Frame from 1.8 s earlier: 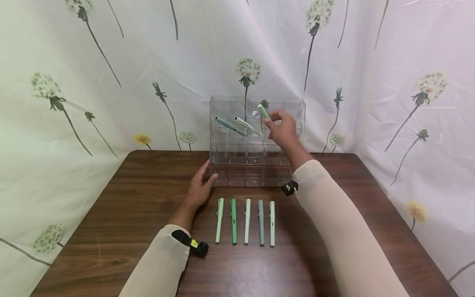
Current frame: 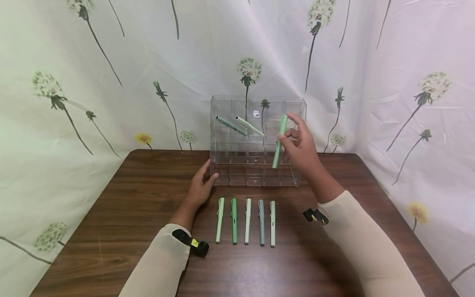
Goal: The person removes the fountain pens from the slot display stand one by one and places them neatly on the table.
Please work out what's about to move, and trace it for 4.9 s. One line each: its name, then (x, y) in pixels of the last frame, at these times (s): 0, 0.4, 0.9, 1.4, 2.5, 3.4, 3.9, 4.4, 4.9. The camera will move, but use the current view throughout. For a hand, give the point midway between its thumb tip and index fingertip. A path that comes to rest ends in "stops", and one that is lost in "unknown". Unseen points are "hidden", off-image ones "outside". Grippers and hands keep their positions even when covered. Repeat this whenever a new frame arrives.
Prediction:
green fountain pen: (280, 141) (283, 157) (291, 173) (296, 192) (293, 214) (290, 219) (289, 221) stops
right hand: (273, 122) (277, 141) (283, 159) (287, 178) (282, 201) (279, 207) (277, 208) stops

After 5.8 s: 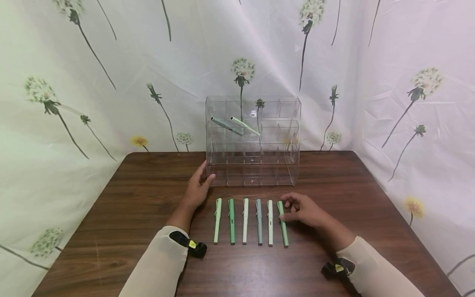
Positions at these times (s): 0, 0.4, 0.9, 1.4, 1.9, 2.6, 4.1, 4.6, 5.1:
right hand: (271, 208) (272, 204) (274, 194) (273, 183) (267, 169) (258, 144) (233, 124) stops

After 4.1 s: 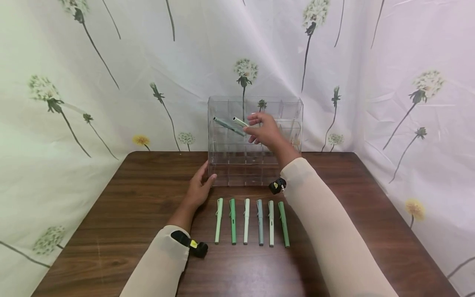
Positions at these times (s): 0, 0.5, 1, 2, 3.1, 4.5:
pale mint fountain pen: (246, 126) (246, 126) (247, 126) (250, 116) (254, 119) (272, 172)
right hand: (236, 124) (233, 126) (233, 126) (237, 114) (240, 118) (256, 155)

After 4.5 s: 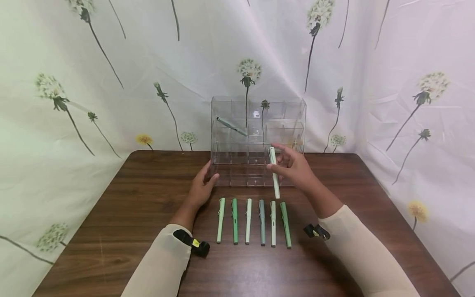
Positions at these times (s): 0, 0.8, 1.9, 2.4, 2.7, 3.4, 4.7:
pale mint fountain pen: (275, 172) (288, 192) (303, 213) (300, 218) (301, 221) stops
right hand: (259, 155) (272, 176) (285, 197) (285, 203) stops

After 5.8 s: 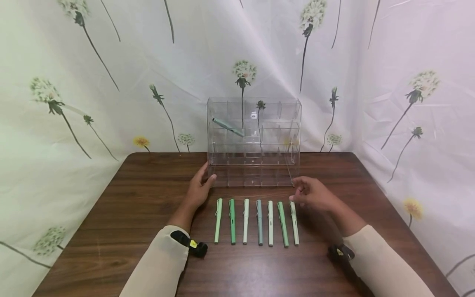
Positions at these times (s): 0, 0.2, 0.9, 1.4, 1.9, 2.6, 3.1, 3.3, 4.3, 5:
gray-blue fountain pen: (228, 127) (228, 127) (228, 127) (228, 127) (228, 127) (228, 127) (228, 128) (228, 127) (227, 121) (234, 102)
right hand: (281, 189) (278, 184) (259, 159) (240, 140) (231, 129) (218, 125) (216, 127) (215, 128) (216, 120) (223, 102)

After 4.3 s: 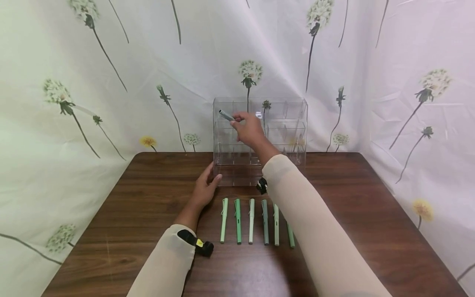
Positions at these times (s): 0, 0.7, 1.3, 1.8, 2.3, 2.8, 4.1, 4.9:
gray-blue fountain pen: (233, 120) (240, 102) (249, 126) (255, 150) (263, 169) (275, 177) (309, 208) (315, 219)
right hand: (221, 120) (229, 102) (238, 122) (243, 133) (250, 152) (261, 161) (296, 193) (300, 204)

